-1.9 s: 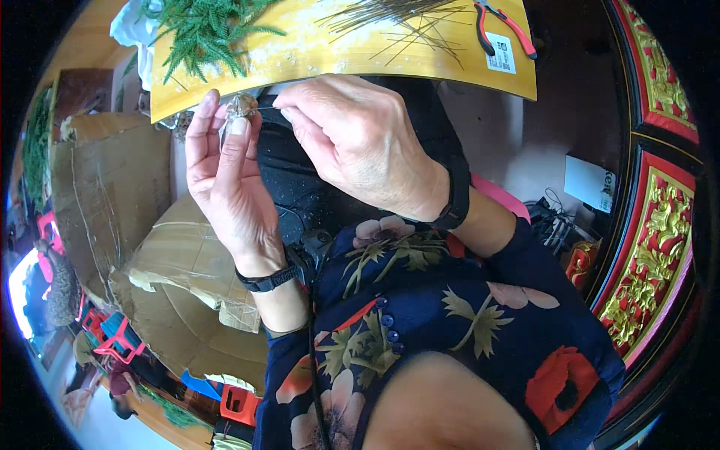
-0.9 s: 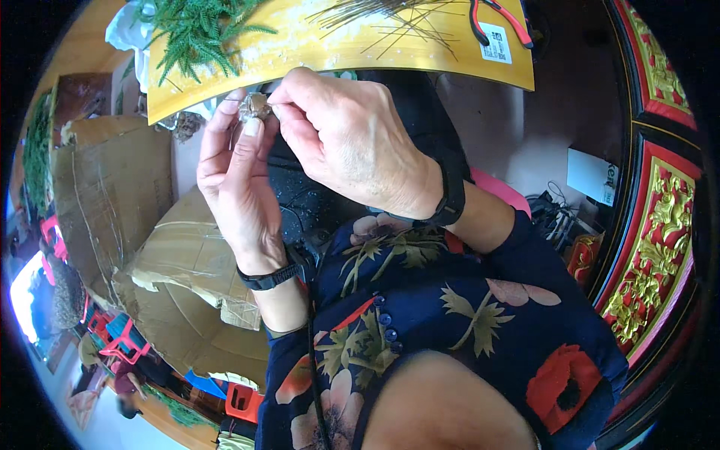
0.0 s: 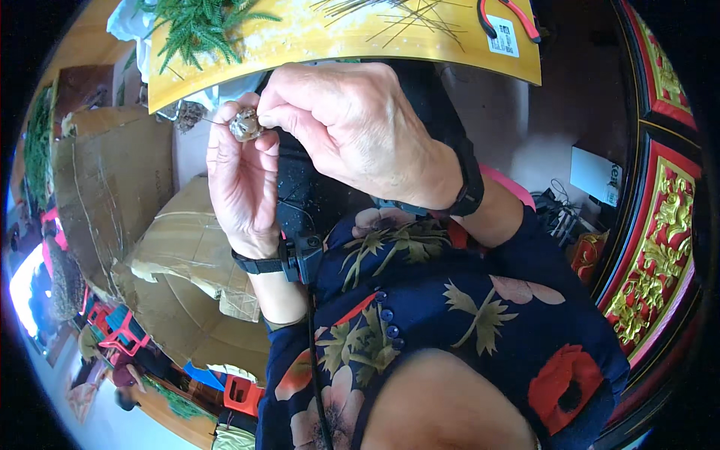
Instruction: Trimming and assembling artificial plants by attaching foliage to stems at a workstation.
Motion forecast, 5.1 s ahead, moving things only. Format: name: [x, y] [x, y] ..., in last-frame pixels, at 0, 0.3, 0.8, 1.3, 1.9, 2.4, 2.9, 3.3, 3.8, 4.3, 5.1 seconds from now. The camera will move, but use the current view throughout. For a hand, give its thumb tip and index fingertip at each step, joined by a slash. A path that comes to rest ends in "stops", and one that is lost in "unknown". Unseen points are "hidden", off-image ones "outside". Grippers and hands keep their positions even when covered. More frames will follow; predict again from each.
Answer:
small brown pine cone: [245, 124] [259, 128] [289, 142] [327, 175] [332, 180] [342, 174] [297, 171] [291, 177] [312, 182] hidden hidden
thin brown wire: [229, 124] [245, 126] [279, 142] [312, 178] [341, 171] [320, 150] [305, 149] [291, 165] hidden hidden hidden
left hand: [207, 136]/[224, 104] [225, 137]/[243, 107] [258, 146]/[275, 119] [301, 177]/[320, 145] [309, 167]/[331, 158] [332, 166]/[340, 161] [283, 167]/[290, 155] [278, 175]/[274, 162] [301, 168]/[303, 154] [322, 163]/[333, 169] [342, 166]/[332, 160]
right hand: [281, 103]/[282, 107] [292, 107]/[293, 110] [328, 136]/[322, 135] [381, 174]/[372, 163] [371, 173]/[374, 164] [328, 163]/[327, 148] [332, 151]/[322, 137] [313, 167]/[305, 156] [324, 177]/[303, 179] [346, 175]/[325, 172] [354, 155]/[348, 146]

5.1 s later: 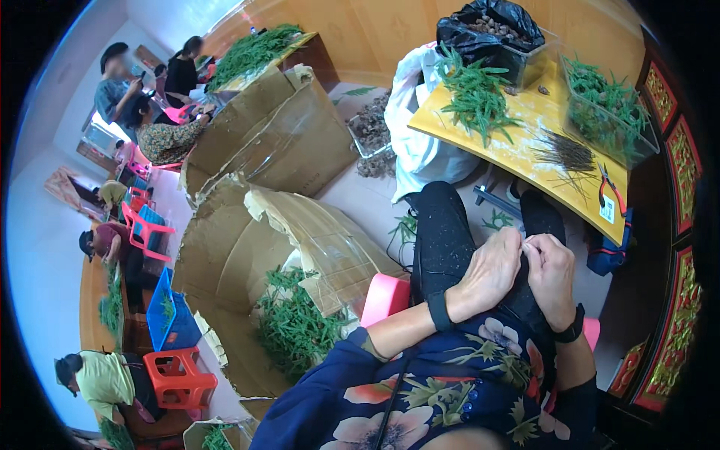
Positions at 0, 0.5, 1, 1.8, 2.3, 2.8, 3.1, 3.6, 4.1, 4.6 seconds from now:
small brown pine cone: hidden hidden hidden [494, 228] [517, 230] [518, 257] [515, 263] [512, 264] [524, 228] [516, 219]
thin brown wire: hidden hidden hidden [506, 224] [524, 219] hidden hidden hidden hidden hidden
green artificial fir sprig: hidden hidden hidden hidden hidden [482, 74] [486, 75] [460, 61] [489, 140] [505, 184]
left hand: [520, 250]/[515, 244] [518, 251]/[518, 257] [517, 249]/[517, 254] [503, 233]/[504, 222] [513, 197]/[511, 191] [472, 70]/[460, 66] [479, 75]/[464, 72] [444, 53]/[451, 51] [468, 129]/[483, 122] [470, 171]/[487, 164]
right hand: [528, 248]/[530, 240] [535, 254]/[533, 240] [533, 252]/[529, 244] [511, 237]/[506, 231] [530, 221]/[523, 219] [528, 247]/[521, 248] [525, 253]/[518, 253] [522, 254]/[516, 254] [539, 216]/[531, 210] [524, 213]/[520, 208]

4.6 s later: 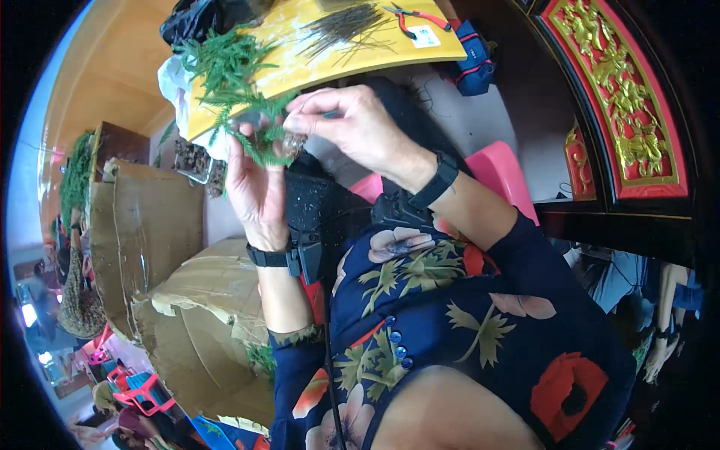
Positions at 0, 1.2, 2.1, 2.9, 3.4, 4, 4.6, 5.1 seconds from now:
small brown pine cone: [292, 143] [323, 149] hidden [308, 137] [296, 137] [299, 139] [295, 149] [291, 156]
green artificial fir sprig: [257, 126] [299, 130] [292, 132] [291, 136] [285, 136] [297, 129] [294, 127] [283, 139]
left hand: [222, 148]/[230, 126] [259, 122]/[245, 95] [271, 132]/[270, 133] [260, 138]/[270, 120] [257, 143]/[273, 125] [275, 140]/[274, 123] [287, 140]/[285, 131] [278, 143]/[274, 139]
right hand: [293, 132]/[290, 128] [314, 131]/[312, 124] [316, 122]/[323, 119] [307, 147]/[297, 115] [306, 142]/[296, 126] [298, 156]/[301, 131] [301, 162]/[305, 137] [305, 138]/[298, 117]

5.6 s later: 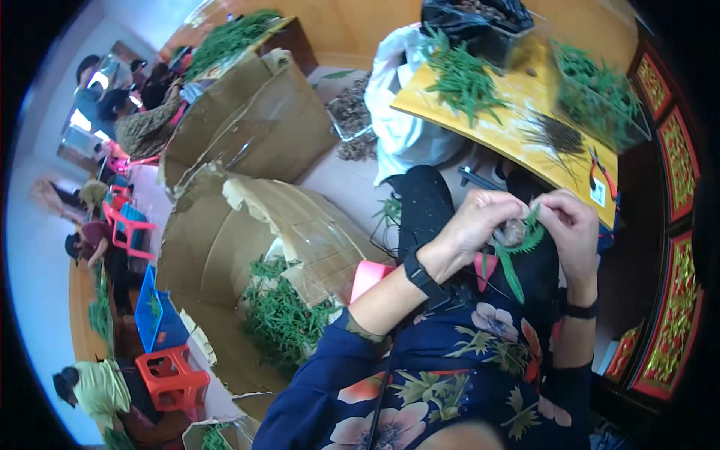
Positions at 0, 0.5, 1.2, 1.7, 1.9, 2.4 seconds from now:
small brown pine cone: [512, 232] [509, 260] [512, 259] [505, 260] [503, 247] [499, 220]
green artificial fir sprig: [518, 245] [501, 275] [506, 272] [497, 272] [521, 239] [511, 221]
left hand: [520, 215]/[526, 217] [527, 247]/[529, 253] [529, 244]/[533, 247] [525, 241]/[530, 247] [523, 232]/[522, 228] [509, 199]/[511, 196]
right hand: [538, 212]/[535, 207] [541, 247]/[541, 245] [547, 240]/[545, 223] [540, 241]/[544, 233] [542, 225]/[548, 225] [576, 173]/[595, 168]

